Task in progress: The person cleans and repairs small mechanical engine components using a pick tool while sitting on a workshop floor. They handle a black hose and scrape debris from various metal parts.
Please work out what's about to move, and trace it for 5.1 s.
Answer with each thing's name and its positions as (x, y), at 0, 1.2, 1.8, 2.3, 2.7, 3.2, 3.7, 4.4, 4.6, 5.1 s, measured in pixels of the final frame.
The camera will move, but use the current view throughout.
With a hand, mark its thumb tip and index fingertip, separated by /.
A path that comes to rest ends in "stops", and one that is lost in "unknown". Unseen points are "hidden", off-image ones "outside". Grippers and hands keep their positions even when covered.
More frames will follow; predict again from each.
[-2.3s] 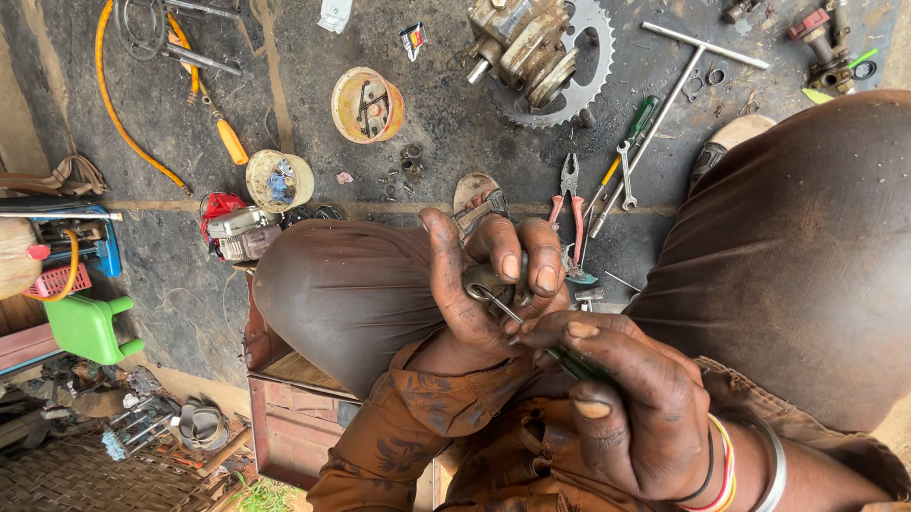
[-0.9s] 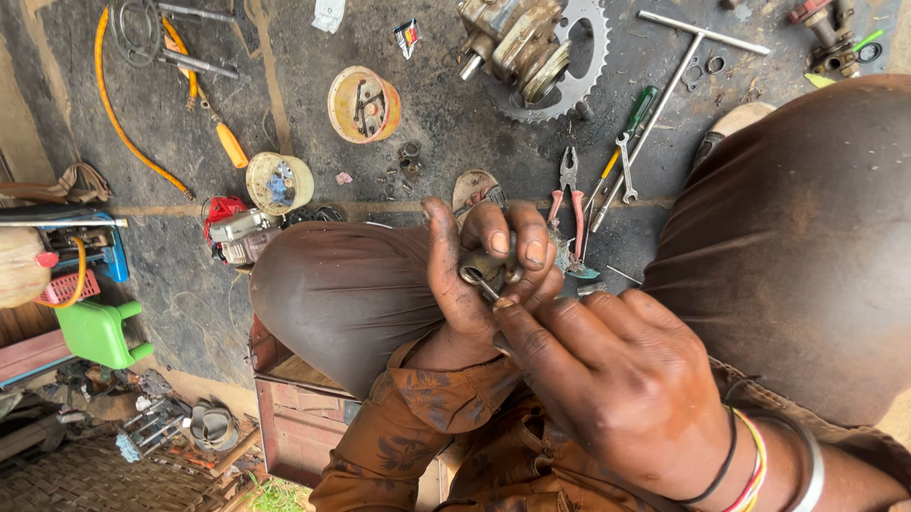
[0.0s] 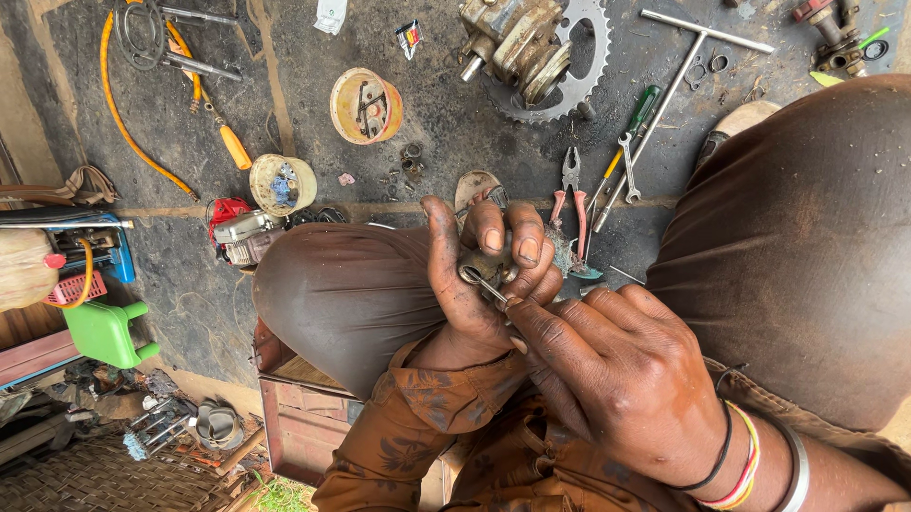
black hose with metal end fittings: (484, 269) (486, 267) (490, 276) (500, 290) (528, 284) (602, 346) (591, 340) (510, 270) (510, 280) (510, 279)
thin green-handled screwdriver pick: (497, 294) (494, 286) (493, 294) (534, 324) (583, 323) outside outside (533, 303) (530, 309) (523, 306)
left hand: (426, 201)/(488, 249) (432, 203)/(492, 247) (424, 215)/(504, 276) (438, 225)/(529, 303) (456, 225)/(558, 284) (467, 197)/(566, 252) (453, 172)/(543, 226) (447, 197)/(527, 263) (439, 214)/(528, 279) (434, 216)/(526, 268)
right hand: (537, 364)/(514, 305) (544, 357)/(505, 298) (549, 355)/(501, 310) (566, 372)/(527, 332) (645, 386)/(600, 331) outside outside (566, 357)/(552, 315) (563, 367)/(547, 317) (551, 369)/(539, 316)

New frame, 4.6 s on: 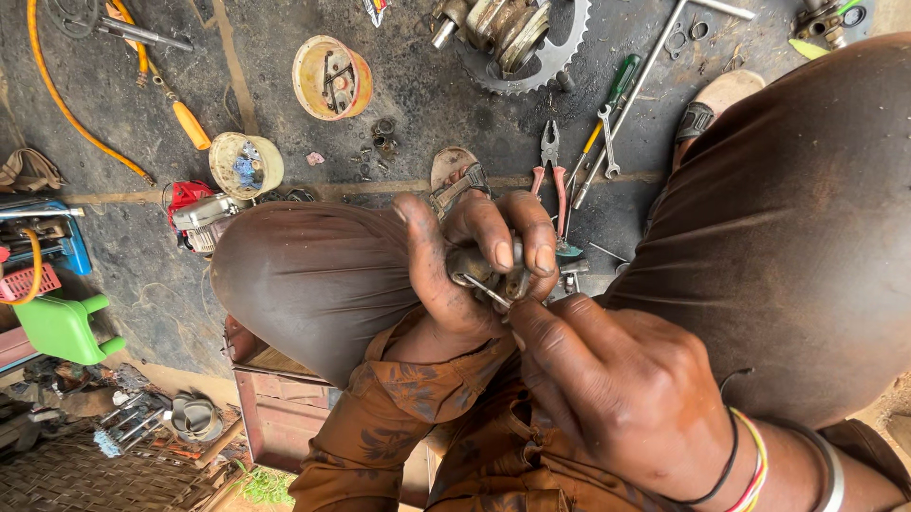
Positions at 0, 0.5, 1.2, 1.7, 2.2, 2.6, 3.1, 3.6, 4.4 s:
black hose with metal end fittings: (474, 267) (474, 266) (503, 269) (533, 287) (528, 304) (538, 308) (541, 302) stops
thin green-handled screwdriver pick: (495, 297) (488, 294) (505, 292) (574, 317) (558, 337) (581, 348) (586, 343) stops
left hand: (396, 200)/(493, 266) (391, 202)/(490, 254) (425, 205)/(530, 285) (489, 211)/(569, 297) (467, 255)/(569, 322) (480, 267)/(581, 325) (486, 253)/(582, 323) (490, 254)/(584, 322) (497, 261)/(588, 316)
right hand: (532, 355)/(513, 305) (520, 358)/(504, 305) (565, 361)/(518, 303) (608, 362)/(552, 320) (613, 439)/(563, 353) (608, 431)/(578, 372) (625, 421)/(580, 358) (635, 393)/(590, 344) (634, 402)/(604, 355)

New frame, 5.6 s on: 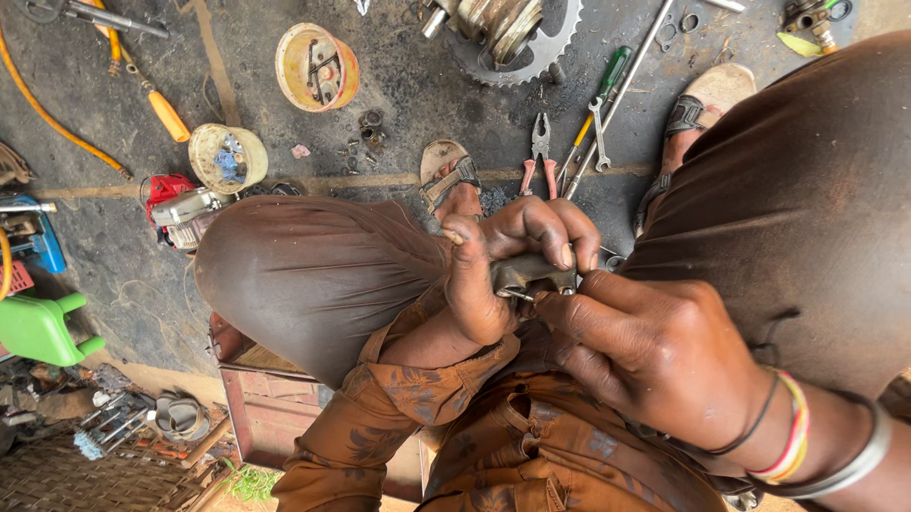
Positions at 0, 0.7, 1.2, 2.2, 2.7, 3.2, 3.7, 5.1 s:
black hose with metal end fittings: (524, 273) (517, 276) (504, 255) (476, 237) (479, 230) (475, 234) (483, 247) (537, 371)
thin green-handled screwdriver pick: (522, 297) (514, 299) (539, 316) (475, 266) (477, 259) (469, 260) (481, 268) hidden
left hand: (440, 220)/(551, 270) (432, 225)/(541, 280) (414, 214)/(516, 253) (400, 177)/(474, 223) (398, 181)/(472, 209) (393, 179)/(470, 212) (415, 175)/(491, 243) (474, 243)/(596, 232)
right hand: (568, 356)/(548, 317) (545, 348)/(535, 324) (519, 317)/(516, 297) (502, 319)/(493, 284) (503, 316)/(489, 273) (490, 308)/(485, 273) (518, 323)/(521, 308) (642, 358)/(573, 321)

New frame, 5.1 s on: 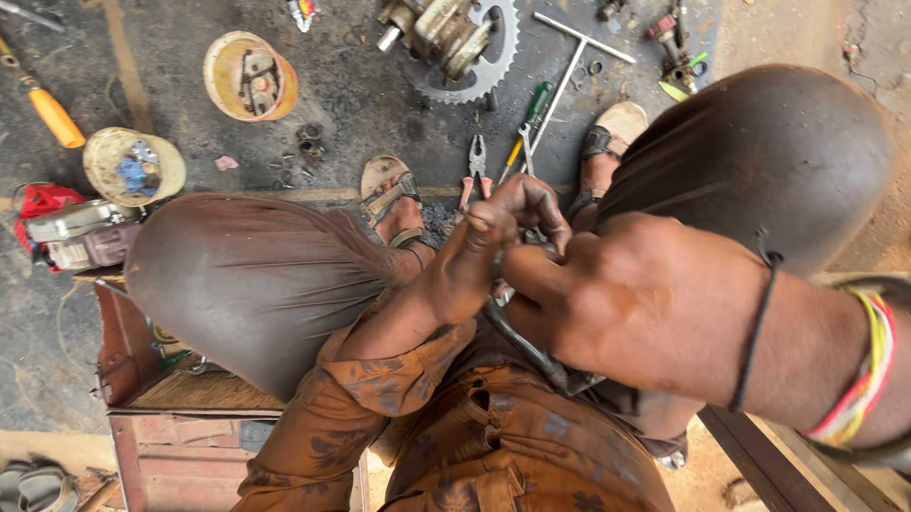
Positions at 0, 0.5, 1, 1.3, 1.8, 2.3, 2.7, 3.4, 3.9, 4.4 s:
black hose with metal end fittings: (520, 341) (508, 341) (494, 354) (506, 328) (498, 128) (507, 84) (517, 73) (618, 75) (482, 172) (415, 255)
thin green-handled screwdriver pick: hidden (548, 264) (582, 245) (602, 235) hidden hidden hidden hidden hidden (530, 280)
left hand: (472, 217)/(557, 222) (466, 212)/(546, 217) (508, 179)/(548, 233) (476, 163)/(537, 196) (394, 125)/(389, 106) (388, 134)/(393, 106) (402, 134)/(413, 105) (466, 28)/(449, 9) (414, 52)/outside (163, 131)/(318, 27)
right hand: (604, 323)/(545, 297) (559, 299)/(532, 277) (572, 283)/(565, 265) (563, 281)/(562, 231) (508, 152)/(504, 151) (515, 50)/(515, 66) (525, 30)/(519, 48) (658, 50)/(624, 57) (508, 208)/(513, 107) (544, 316)/(499, 279)

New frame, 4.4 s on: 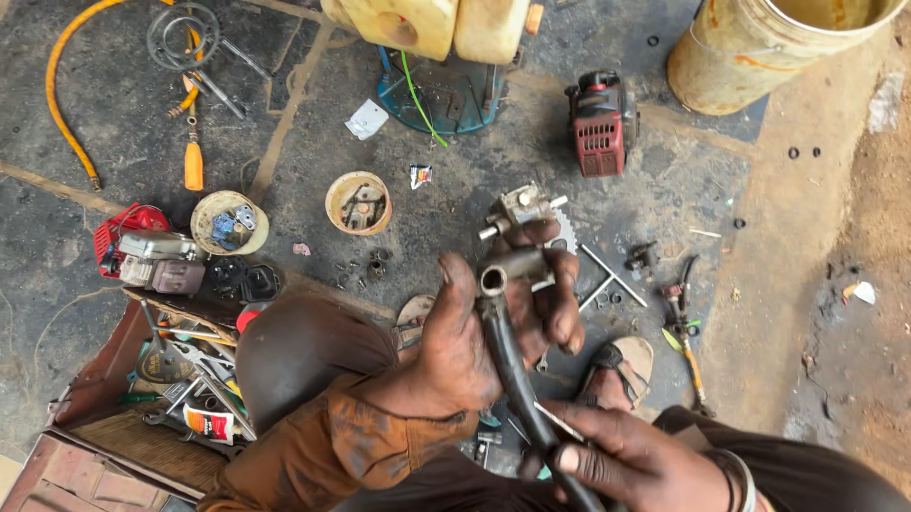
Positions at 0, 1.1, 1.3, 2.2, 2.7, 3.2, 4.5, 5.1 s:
black hose with metal end fittings: (512, 377) (564, 358) (562, 370) (602, 293) (605, 304) (613, 323) (639, 310) (650, 315)
thin green-handled screwdriver pick: (564, 425) hidden hidden (634, 347) (636, 361) hidden hidden hidden
left hand: (443, 257)/(544, 237) (505, 299)/(597, 280) (506, 304)/(597, 279) (469, 257)/(582, 302) (467, 248)/(571, 282) (435, 201)/(504, 206) (440, 222)/(537, 216) (506, 239)/(581, 268)
right hand: (570, 459)/(536, 415) (554, 443)/(538, 421) (565, 438)/(561, 436) (645, 355)/(635, 284) (653, 375)/(636, 294) (662, 412)/(646, 329) (633, 391)/(617, 319) (654, 379)/(641, 316)

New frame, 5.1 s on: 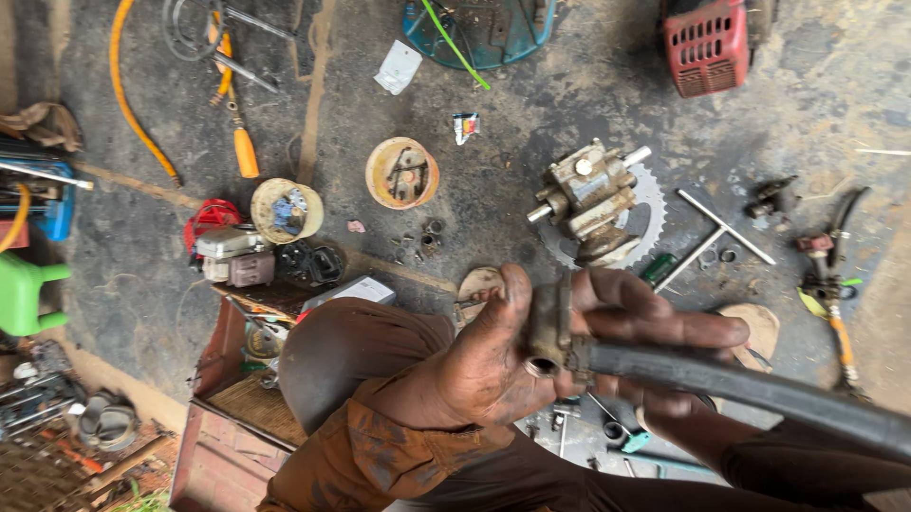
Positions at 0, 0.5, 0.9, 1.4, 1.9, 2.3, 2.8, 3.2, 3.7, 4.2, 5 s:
black hose with metal end fittings: (712, 378) (713, 351) (570, 315) (571, 339) (577, 366) (578, 384) (574, 391) (572, 391) (587, 367) (624, 427) (701, 492)
thin green-handled screwdriver pick: hidden (866, 295) (794, 313) (698, 454) (741, 466) (701, 460) (675, 419) (682, 432) (687, 469) outside hidden
left hand: (502, 290)/(611, 316) (535, 332)/(635, 396) (513, 321)/(596, 345) (544, 301)/(606, 334) (558, 271)/(613, 309) (568, 275)/(624, 325) (569, 277)/(628, 334) (580, 287)/(628, 352) (596, 322)/(624, 370) (665, 367)/(679, 408) (740, 451)/outside
right hand: (722, 441)/(712, 355) (828, 312)/(828, 257) (781, 339)/(794, 287) (714, 482)/(723, 442) (722, 477)/(749, 444) (680, 475)/(703, 446) (674, 456)/(694, 435) (675, 469)/(707, 445) (676, 489)/(708, 475) outside outside

